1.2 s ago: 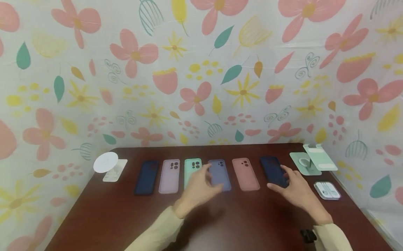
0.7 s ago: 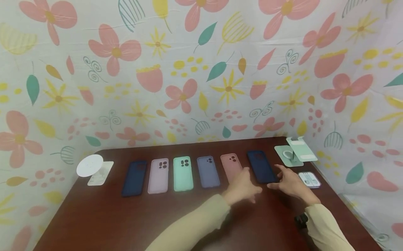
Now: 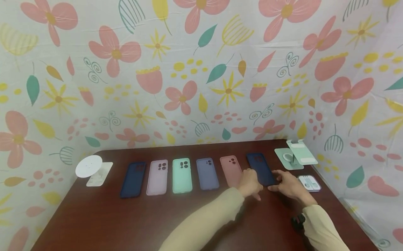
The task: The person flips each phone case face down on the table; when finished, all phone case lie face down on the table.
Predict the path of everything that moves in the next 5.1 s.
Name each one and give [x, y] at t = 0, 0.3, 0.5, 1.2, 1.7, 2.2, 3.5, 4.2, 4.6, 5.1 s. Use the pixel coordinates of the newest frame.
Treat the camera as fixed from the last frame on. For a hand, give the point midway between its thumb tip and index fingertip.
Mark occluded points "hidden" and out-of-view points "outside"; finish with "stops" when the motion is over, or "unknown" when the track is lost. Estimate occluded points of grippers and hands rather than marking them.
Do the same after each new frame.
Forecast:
left hand: [265, 183] [263, 183] [263, 182] [272, 178] [272, 173] [269, 169] [264, 174] [267, 182] [267, 181] [255, 180]
right hand: [277, 180] [278, 180] [278, 180] [282, 174] [276, 172] [272, 175] [279, 179] [281, 179] [280, 178] [267, 173]

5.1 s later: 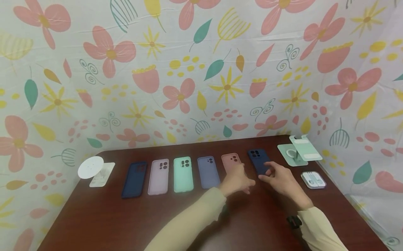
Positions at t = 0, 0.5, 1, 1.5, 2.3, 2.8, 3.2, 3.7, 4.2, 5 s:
left hand: [257, 178] [242, 183] [242, 185] [241, 185] [243, 179] [252, 176] [251, 174] [246, 170] [240, 167] [239, 177]
right hand: [269, 171] [256, 174] [251, 177] [248, 178] [251, 175] [253, 173] [250, 172] [245, 179] [245, 179] [248, 178]

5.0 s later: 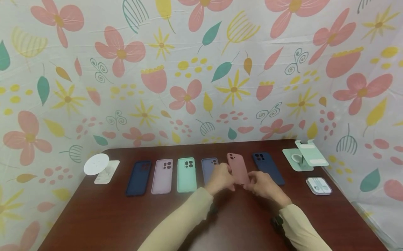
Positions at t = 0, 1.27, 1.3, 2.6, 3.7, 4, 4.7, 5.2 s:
left hand: [243, 179] [246, 187] [246, 187] [212, 184] [214, 183] [215, 185] [225, 180] [226, 179]
right hand: [252, 181] [258, 181] [258, 181] [229, 182] [226, 182] [228, 181] [230, 176] [226, 176]

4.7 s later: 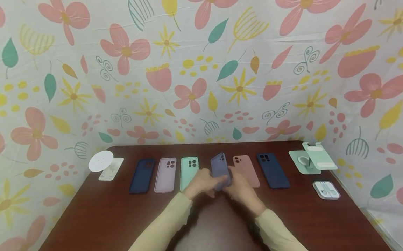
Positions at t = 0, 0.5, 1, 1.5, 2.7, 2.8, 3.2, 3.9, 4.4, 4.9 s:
left hand: [229, 181] [230, 180] [224, 175] [217, 175] [216, 186] [217, 187] [216, 181] [194, 179] [192, 188] [191, 190]
right hand: [234, 177] [230, 177] [227, 183] [227, 184] [232, 182] [232, 182] [233, 181] [211, 185] [201, 186] [201, 185]

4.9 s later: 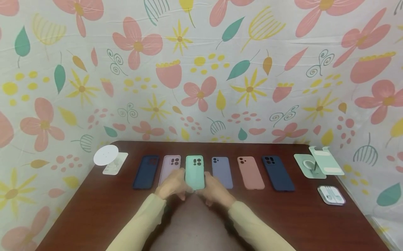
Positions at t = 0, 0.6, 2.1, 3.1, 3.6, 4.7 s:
left hand: [196, 188] [198, 187] [207, 180] [205, 179] [198, 173] [195, 176]

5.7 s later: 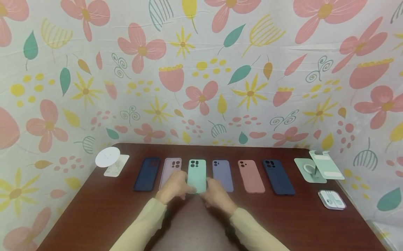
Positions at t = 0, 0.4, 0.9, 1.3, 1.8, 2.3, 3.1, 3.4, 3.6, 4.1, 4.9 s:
left hand: [198, 189] [198, 190] [187, 182] [173, 179] [170, 181] [171, 183] [172, 186] [174, 184] [176, 184] [178, 177] [177, 179]
right hand: [208, 190] [209, 189] [198, 183] [186, 185] [182, 187] [182, 188] [183, 185] [185, 184] [184, 182] [180, 179] [178, 186]

